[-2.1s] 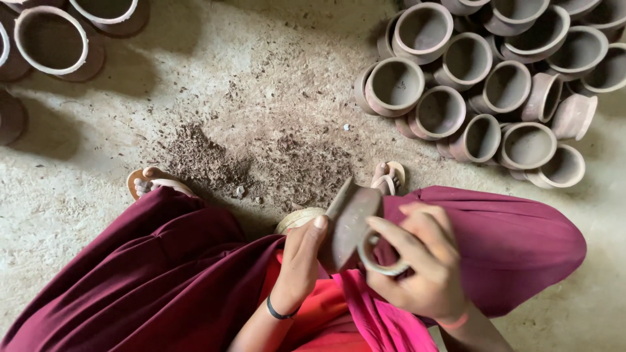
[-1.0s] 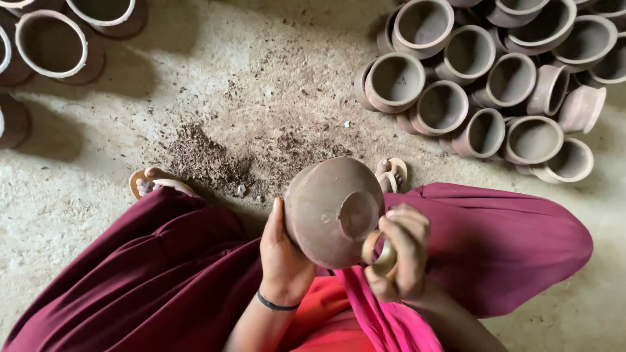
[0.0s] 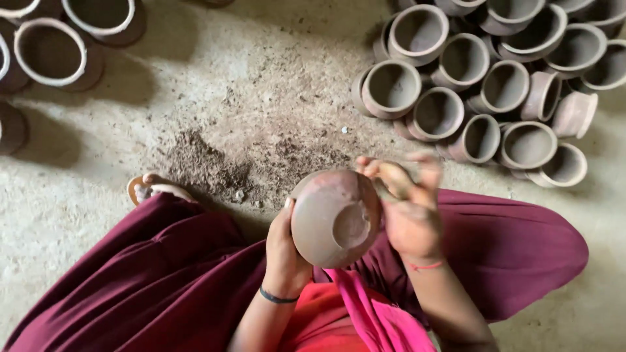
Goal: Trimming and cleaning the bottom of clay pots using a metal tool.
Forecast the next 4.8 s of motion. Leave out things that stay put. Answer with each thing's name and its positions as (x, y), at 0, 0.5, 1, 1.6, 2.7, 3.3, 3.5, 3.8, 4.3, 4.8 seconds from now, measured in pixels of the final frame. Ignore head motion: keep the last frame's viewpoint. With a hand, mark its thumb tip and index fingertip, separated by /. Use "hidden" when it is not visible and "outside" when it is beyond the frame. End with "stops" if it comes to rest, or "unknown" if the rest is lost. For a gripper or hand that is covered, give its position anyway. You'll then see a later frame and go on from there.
brown clay pot: (335, 218) (339, 223) (336, 228) (330, 231) (311, 197) (326, 204) (326, 206) (322, 205) (294, 193) (310, 193)
metal ring scraping tool: (390, 182) (404, 208) (396, 227) (354, 243) (356, 202) (414, 165) (370, 199) (370, 197) (333, 216) (351, 207)
left hand: (290, 200)/(317, 190) (276, 215)/(317, 201) (279, 226)/(315, 208) (288, 218)/(318, 204) (285, 230)/(290, 199) (263, 208)/(299, 186) (269, 209)/(306, 188) (267, 210)/(302, 188) (305, 223)/(294, 204) (279, 209)/(293, 183)
right hand: (398, 204)/(401, 154) (394, 227)/(401, 185) (397, 243)/(394, 201) (352, 266)/(330, 230) (352, 222)/(343, 184) (406, 181)/(421, 140) (367, 211)/(378, 156) (358, 217)/(361, 168) (337, 216)/(347, 174) (346, 217)/(357, 181)

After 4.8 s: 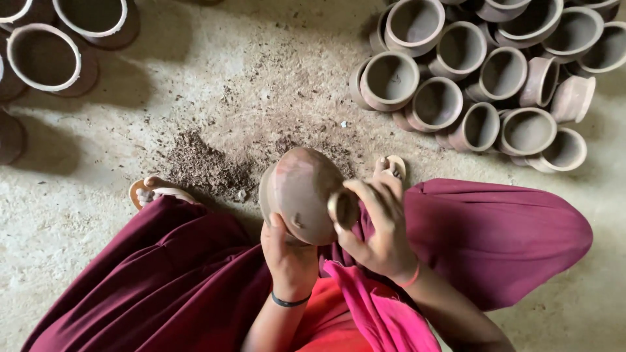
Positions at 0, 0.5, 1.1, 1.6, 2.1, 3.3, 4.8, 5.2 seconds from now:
brown clay pot: (303, 197) (329, 205) (352, 223) (350, 217) (344, 211) (358, 235) (353, 222) (352, 223)
metal ring scraping tool: (343, 209) (366, 231) (373, 193) (378, 163) hidden (380, 173) (360, 260) (361, 299)
left hand: (272, 215)/(286, 188) (278, 208)/(307, 185) (339, 267)/(339, 263) (342, 242)/(354, 234) (298, 237)/(348, 219) (341, 264)/(354, 256) (294, 255)/(365, 230) (297, 251)/(360, 224)
right hand: (339, 220)/(348, 182) (365, 247)/(370, 203) (355, 163)/(347, 140) (374, 170)/(371, 139) (349, 300)/(343, 263) (381, 172)/(369, 159) (350, 267)/(346, 230) (354, 305)/(353, 266)

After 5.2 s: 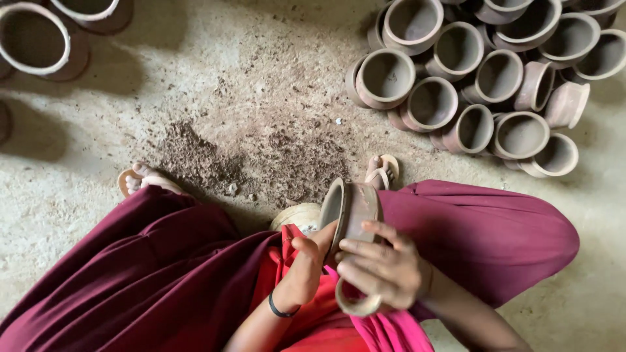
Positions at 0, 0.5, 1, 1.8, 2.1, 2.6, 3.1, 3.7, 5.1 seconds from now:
brown clay pot: (352, 218) (367, 232) (331, 208) (362, 254) (362, 231) (339, 222) (346, 227) (344, 223) (361, 272)
metal ring scraping tool: (358, 294) (411, 186) (343, 234) (351, 193) (402, 189) (369, 275) (374, 261) (361, 257) (354, 254)
left hand: (295, 243)/(359, 220) (374, 285)/(356, 274) (296, 209)/(337, 194) (366, 304)/(347, 289) (360, 265)/(354, 263) (298, 251)/(355, 216) (373, 296)/(370, 227) (377, 291)/(393, 259) (370, 308)/(381, 251)
right hand: (350, 301)/(352, 261) (405, 191)/(393, 165) (335, 235)/(347, 201) (368, 186)/(348, 192) (399, 194)/(391, 165) (353, 284)/(358, 241) (366, 278)/(366, 231) (349, 268)/(345, 225) (369, 287)/(326, 231)

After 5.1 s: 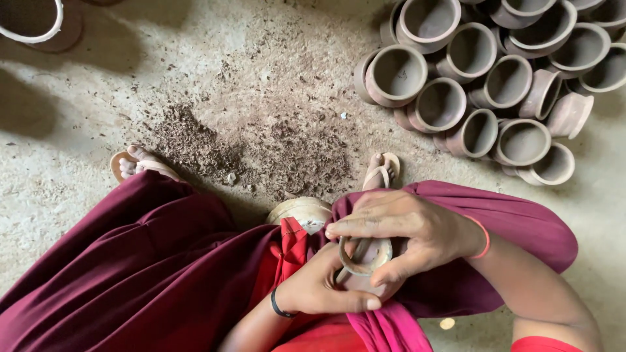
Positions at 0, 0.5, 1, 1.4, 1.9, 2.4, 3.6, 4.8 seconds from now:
brown clay pot: (368, 269) (376, 265) (368, 281) (376, 257) (365, 271) (384, 278) (372, 286) (357, 247)
metal ring scraping tool: (365, 251) (406, 184) (375, 263) (366, 186) (381, 252) (420, 214) (399, 274) (376, 218)
left hand: (378, 306)/(388, 249) (364, 331)/(369, 292) (370, 326)/(377, 284) (362, 304)/(350, 293) (372, 316)/(372, 278) (368, 348)/(354, 313) (371, 339)/(358, 310) (362, 290)/(347, 279)
right hand: (379, 285)/(336, 226) (415, 220)/(376, 175) (388, 300)/(349, 244) (396, 169)/(349, 173) (383, 299)/(349, 227) (420, 258)/(383, 213) (406, 321)/(374, 254) (362, 258)/(353, 199)

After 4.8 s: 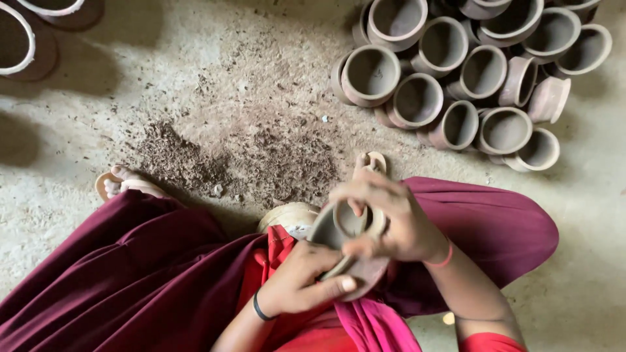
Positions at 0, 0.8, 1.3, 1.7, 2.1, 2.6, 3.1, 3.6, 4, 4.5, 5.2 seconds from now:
brown clay pot: (347, 249) (374, 279) (351, 269) (356, 275) (372, 272) (349, 230) (335, 235) (330, 214) (324, 208) (316, 211) (300, 194)
metal ring scraping tool: (359, 219) (374, 208) (366, 263) (365, 266) (388, 214) (364, 172) (335, 243) (330, 160) (333, 146) (308, 199) (350, 214)
left hand: (353, 292)/(339, 282) (355, 348)/(330, 316) (365, 316)/(364, 277) (366, 328)/(369, 275) (361, 339)/(352, 309) (354, 286)/(337, 266) (358, 286)/(355, 223) (349, 263)/(351, 213) (298, 211)/(286, 175) (305, 210)/(293, 175) (276, 205)/(258, 170)
right hand: (347, 259)/(335, 201) (400, 210)/(362, 199) (362, 301)/(333, 245) (374, 302)/(336, 261) (407, 227)/(364, 211) (375, 189)/(344, 151) (339, 274)/(311, 232) (346, 150)/(312, 152) (345, 139)/(318, 140) (307, 231)/(289, 182) (340, 232)/(360, 196)

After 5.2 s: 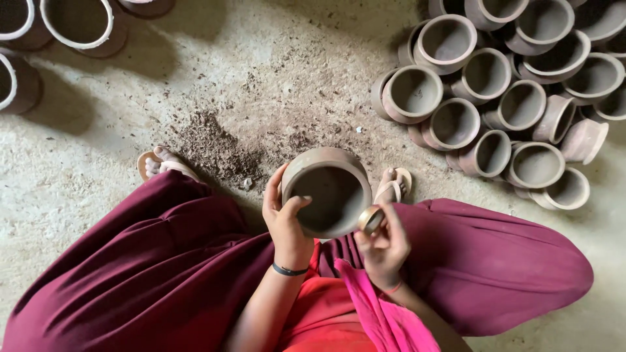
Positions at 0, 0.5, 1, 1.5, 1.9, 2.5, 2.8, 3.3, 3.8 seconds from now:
brown clay pot: (326, 193) (338, 189) (330, 202) (327, 188) (320, 161) (328, 196) (337, 187) (304, 148) (261, 101)
metal ring scraping tool: (371, 219) (388, 154) (352, 203) (380, 197) (388, 177) (334, 184) (372, 175) (358, 247) (541, 278)
left hand: (301, 200)/(287, 164) (327, 216)/(291, 186) (326, 208)/(315, 171) (307, 195)/(299, 167) (320, 190)/(292, 171) (318, 200)/(307, 165) (321, 192)/(307, 159) (301, 172)/(282, 170) (254, 94)/(248, 72)
right hand: (360, 235)/(382, 203) (396, 162)/(388, 144) (339, 231)/(343, 176) (369, 213)/(389, 169) (390, 182)/(383, 162) (324, 216)/(328, 161) (359, 194)/(372, 151) (356, 256)/(366, 218) (505, 286)/(557, 241)

